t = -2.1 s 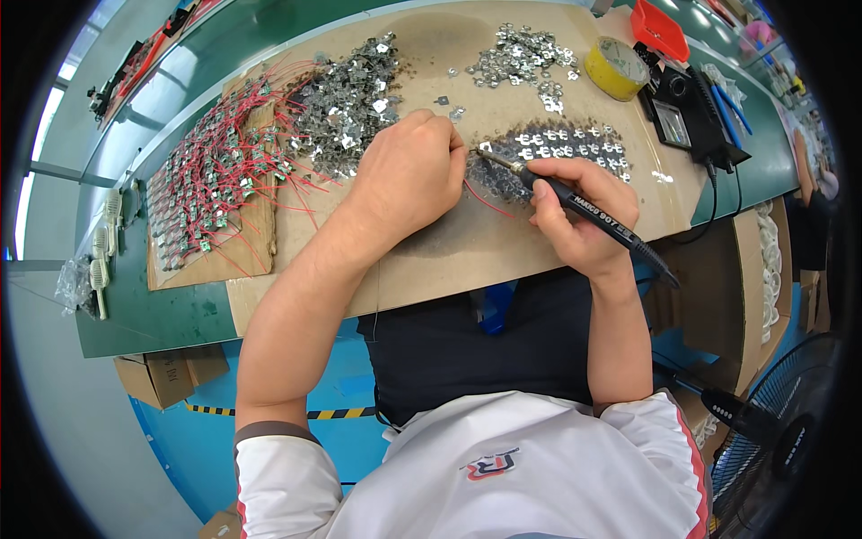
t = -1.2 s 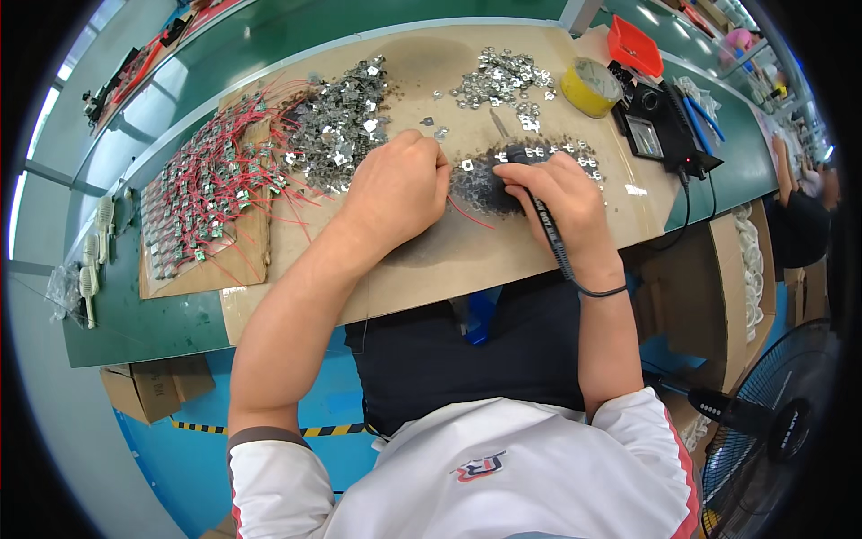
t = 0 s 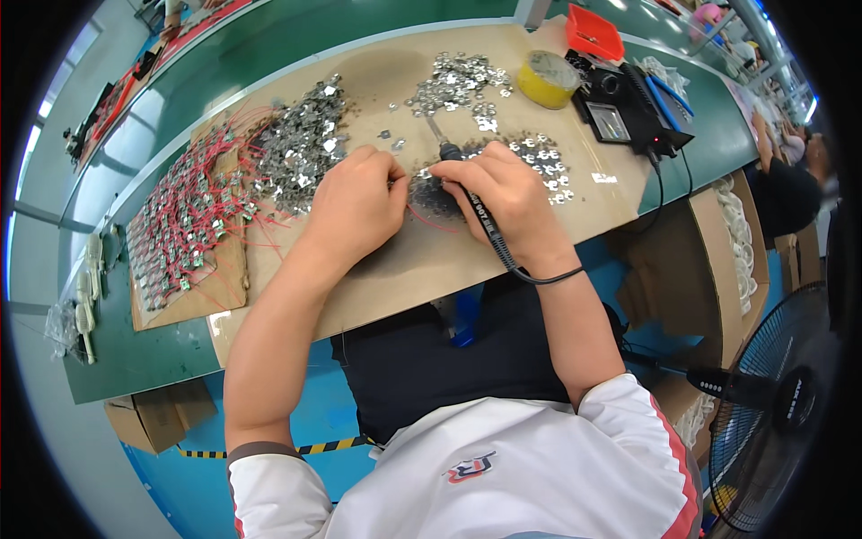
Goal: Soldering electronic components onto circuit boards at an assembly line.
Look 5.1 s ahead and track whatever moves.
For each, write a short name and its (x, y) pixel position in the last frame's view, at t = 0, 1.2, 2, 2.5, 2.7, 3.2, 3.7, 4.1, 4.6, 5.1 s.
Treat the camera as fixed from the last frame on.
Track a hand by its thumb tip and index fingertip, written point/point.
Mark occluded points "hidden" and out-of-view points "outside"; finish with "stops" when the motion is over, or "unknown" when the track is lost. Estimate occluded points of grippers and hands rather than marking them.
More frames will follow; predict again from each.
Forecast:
black soldering iron: (466, 189) (532, 214) stops
motor with green circuit board and red wires: (415, 216) (431, 207) (431, 216) (431, 216) (433, 217) (418, 207) (418, 185) (423, 185) stops
thin solder wire: hidden hidden (432, 188) (433, 186) (430, 184) (423, 181) (416, 178) (422, 177) stops
left hand: (399, 181)/(392, 181) (416, 186)/(410, 184) (417, 189)/(411, 188) (420, 189)/(414, 187) (423, 189)/(416, 188) (419, 209)/(414, 199) (417, 197)/(408, 195) (421, 190)/(411, 187) stops
right hand: (458, 183)/(444, 171) (507, 205)/(505, 186) (505, 209)/(499, 193) (501, 212)/(498, 195) (502, 210)/(498, 193) (502, 211)/(498, 193) (509, 209)/(504, 190) stops

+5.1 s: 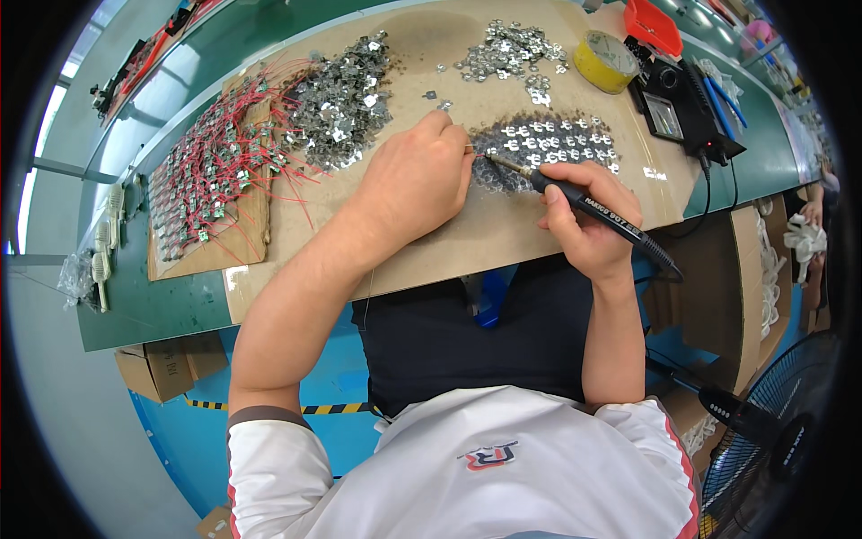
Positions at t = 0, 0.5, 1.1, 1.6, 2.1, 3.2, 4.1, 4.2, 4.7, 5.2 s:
black soldering iron: (571, 195) (637, 126) (423, 69) (443, 62) (414, 65) (511, 101) (503, 102) (523, 93) (506, 112) (509, 121)
motor with green circuit board and red wires: (471, 155) hidden hidden hidden (482, 158) (405, 151) (410, 158) (414, 136) outside outside
thin solder wire: (471, 146) hidden hidden hidden hidden (408, 102) hidden hidden hidden hidden
small metal battery contact: (490, 152) (490, 152) (490, 152) (490, 152) (490, 152) (490, 152) (463, 144) (460, 144) hidden hidden
left hand: (468, 159)/(456, 154) (460, 170)/(459, 157) (468, 167)/(466, 151) (470, 166)/(463, 153) (472, 162)/(460, 155) (415, 108)/(405, 100) (389, 192)/(372, 201) (378, 161)/(363, 173) (347, 17)/(336, 28) (162, 241)/(159, 234)
right hand: (557, 187)/(550, 166) (627, 103)/(623, 75) (403, 85)/(385, 67) (417, 77)/(401, 55) (397, 87)/(378, 65) (494, 100)/(475, 78) (493, 103)/(476, 78) (503, 91)/(492, 63) (494, 112)/(479, 86) (499, 126)/(478, 100)

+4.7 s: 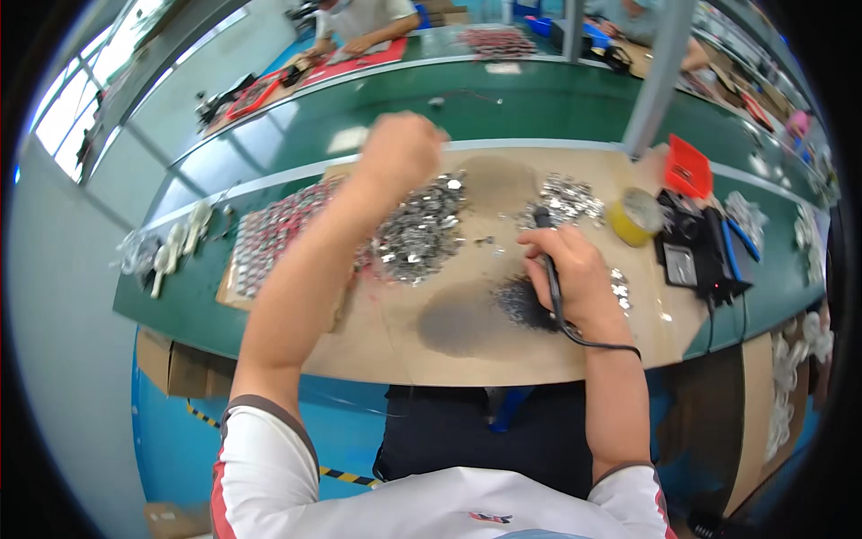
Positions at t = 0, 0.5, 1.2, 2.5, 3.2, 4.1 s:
left hand: (445, 150)/(435, 156) (243, 270)/(241, 262) (241, 242)/(237, 254) (251, 237)/(251, 234) (254, 247)/(254, 239) (424, 319)/(426, 304)
right hand: (541, 261)/(533, 239) (543, 272)/(530, 250) (543, 268)/(530, 247) (548, 265)/(536, 248) (545, 267)/(532, 249) (530, 270)/(516, 254)

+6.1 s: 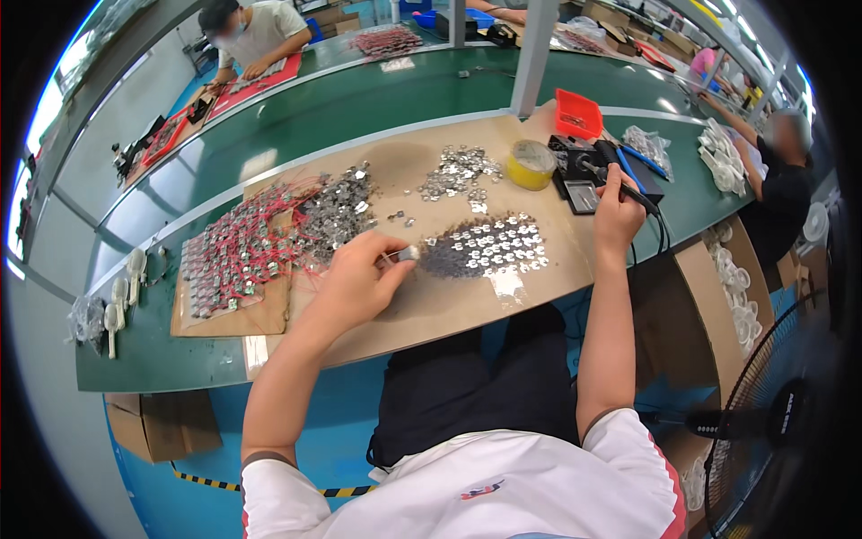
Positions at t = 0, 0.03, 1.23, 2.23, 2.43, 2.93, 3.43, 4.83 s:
small silver motor: (408, 253) (414, 251) (436, 215) (332, 71) (336, 66) (328, 80) hidden hidden
left hand: (402, 267)/(397, 251) (406, 266)/(400, 250) (422, 246)/(413, 255) (393, 330)/(398, 347) (385, 303)/(392, 325) (396, 302)/(403, 332) (414, 374)/(383, 363) (166, 268)/(166, 268)
right hand: (612, 166)/(606, 167) (603, 163)/(598, 164) (446, 214)/(441, 201) (324, 74)/(331, 69) (328, 70)/(333, 64) (322, 75)/(319, 72) (387, 64)/(388, 64) (596, 172)/(594, 179)

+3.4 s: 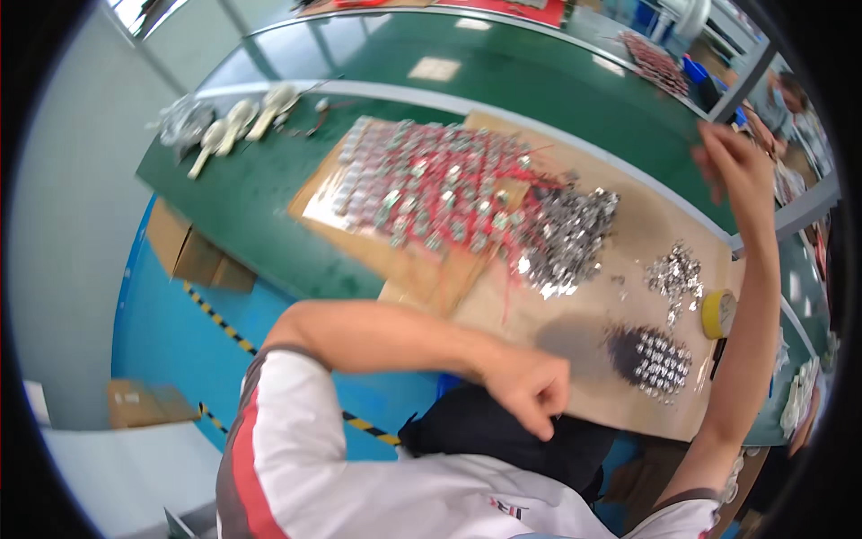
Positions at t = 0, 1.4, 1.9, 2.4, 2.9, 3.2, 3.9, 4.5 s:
black soldering iron: hidden (740, 378) (740, 378) (723, 421) (644, 335) (647, 339) (669, 383) (646, 394)
motor with green circuit board and red wires: hidden hidden (563, 324) (580, 334) (592, 350) stops
thin solder wire: hidden hidden hidden hidden (646, 258) (625, 274) (617, 319) (615, 327)
left hand: (542, 440)/(519, 408) (316, 126)/(315, 124) (505, 286)/(519, 273) (528, 321)/(533, 299) (647, 265)/(634, 259) (628, 274)/(617, 268) (614, 316)/(613, 310) (609, 321)/(610, 314)
right hand: (706, 137)/(698, 129) (745, 354)/(737, 354) (746, 353)/(746, 351) (736, 398)/(741, 391) (632, 317)/(643, 302) (632, 323)/(642, 306) (657, 370)/(670, 347) (642, 378)/(647, 367)

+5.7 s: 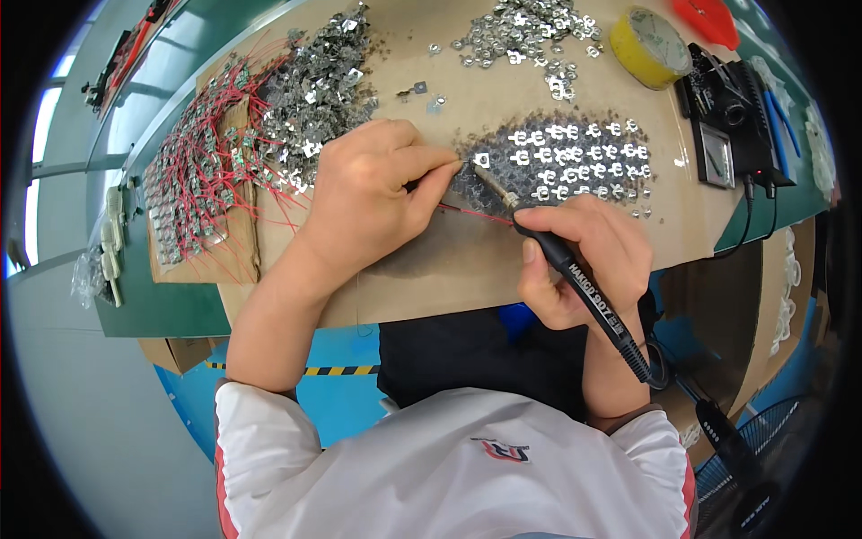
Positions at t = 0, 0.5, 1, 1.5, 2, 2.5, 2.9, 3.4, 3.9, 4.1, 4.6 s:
black soldering iron: (566, 263) (569, 249) (585, 232) (588, 227) (580, 230) (593, 201) (588, 195) (577, 173) (571, 198) (559, 215) (536, 235)
thin solder wire: (463, 160) (454, 137) (449, 131) (470, 135) (477, 137) (480, 126) (526, 138) hidden hidden hidden (441, 235)
left hand: (444, 168)/(445, 165) (439, 141)/(434, 132) (439, 135)/(432, 129) (456, 139)/(453, 132) (463, 141)/(464, 133) (471, 132)/(460, 121) (518, 142)/(519, 138) unknown
right hand: (536, 237)/(535, 210) (540, 226)/(538, 204) (546, 210)/(545, 189) (546, 204)/(541, 183) (547, 207)/(540, 193) (557, 162)/(558, 131) (542, 158)/(545, 151) (538, 149)/(542, 134) (535, 177)/(536, 165) (514, 178)/(515, 169) (489, 209)/(479, 199)

